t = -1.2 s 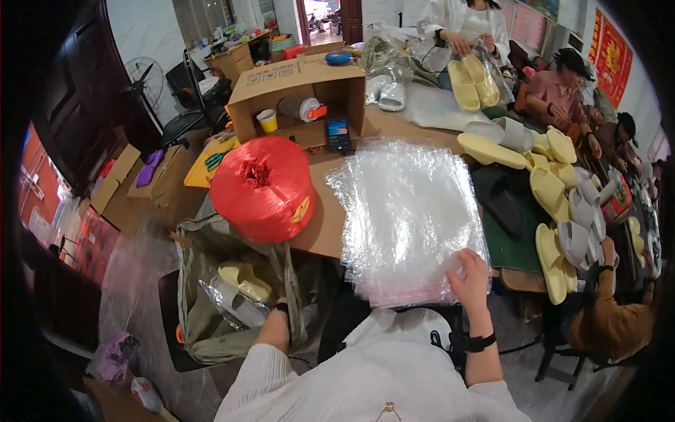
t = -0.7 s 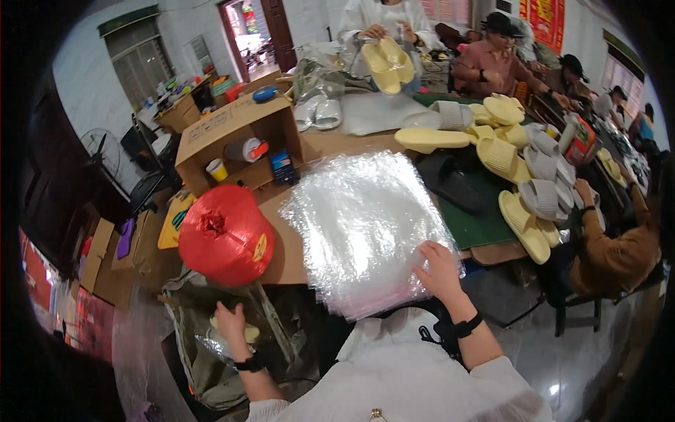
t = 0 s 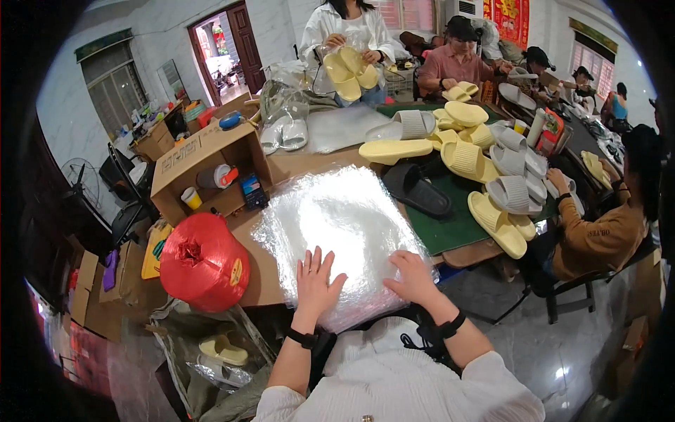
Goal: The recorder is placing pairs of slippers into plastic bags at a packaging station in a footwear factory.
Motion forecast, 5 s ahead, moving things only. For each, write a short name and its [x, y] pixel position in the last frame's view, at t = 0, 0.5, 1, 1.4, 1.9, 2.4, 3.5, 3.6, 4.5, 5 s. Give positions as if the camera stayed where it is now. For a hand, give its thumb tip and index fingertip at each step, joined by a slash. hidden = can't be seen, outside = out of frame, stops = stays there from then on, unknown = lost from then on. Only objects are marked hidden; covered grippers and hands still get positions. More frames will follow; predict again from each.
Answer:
pair of black slippers: [417, 190] [414, 186] [425, 146] [368, 176] [353, 239] [362, 230] [371, 251] stops
right hand: [388, 280]/[392, 259] [390, 189]/[399, 186] [425, 132]/[428, 135] [380, 161]/[382, 163] [355, 266]/[354, 253] [371, 232]/[372, 211] [374, 253]/[384, 240] [374, 253]/[384, 241] [375, 248]/[385, 236] [374, 243]/[387, 235]

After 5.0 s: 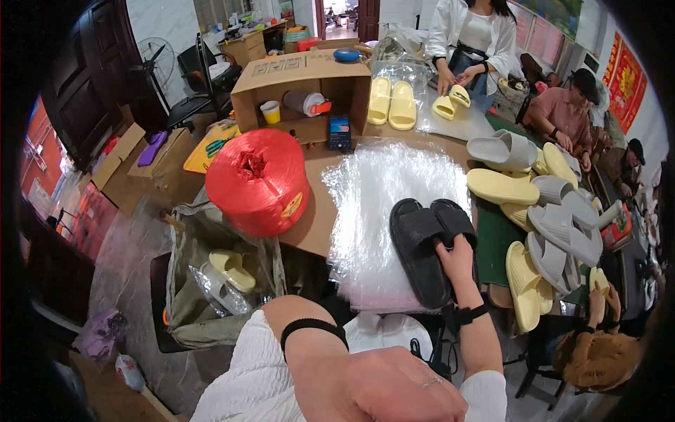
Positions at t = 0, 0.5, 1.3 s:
pair of black slippers: [432, 245] [433, 245] [476, 274]
left hand: outside [416, 287]/[416, 273] [395, 302]/[402, 258]
right hand: [436, 241]/[451, 240] [438, 242]/[451, 241] [484, 273]/[494, 262]

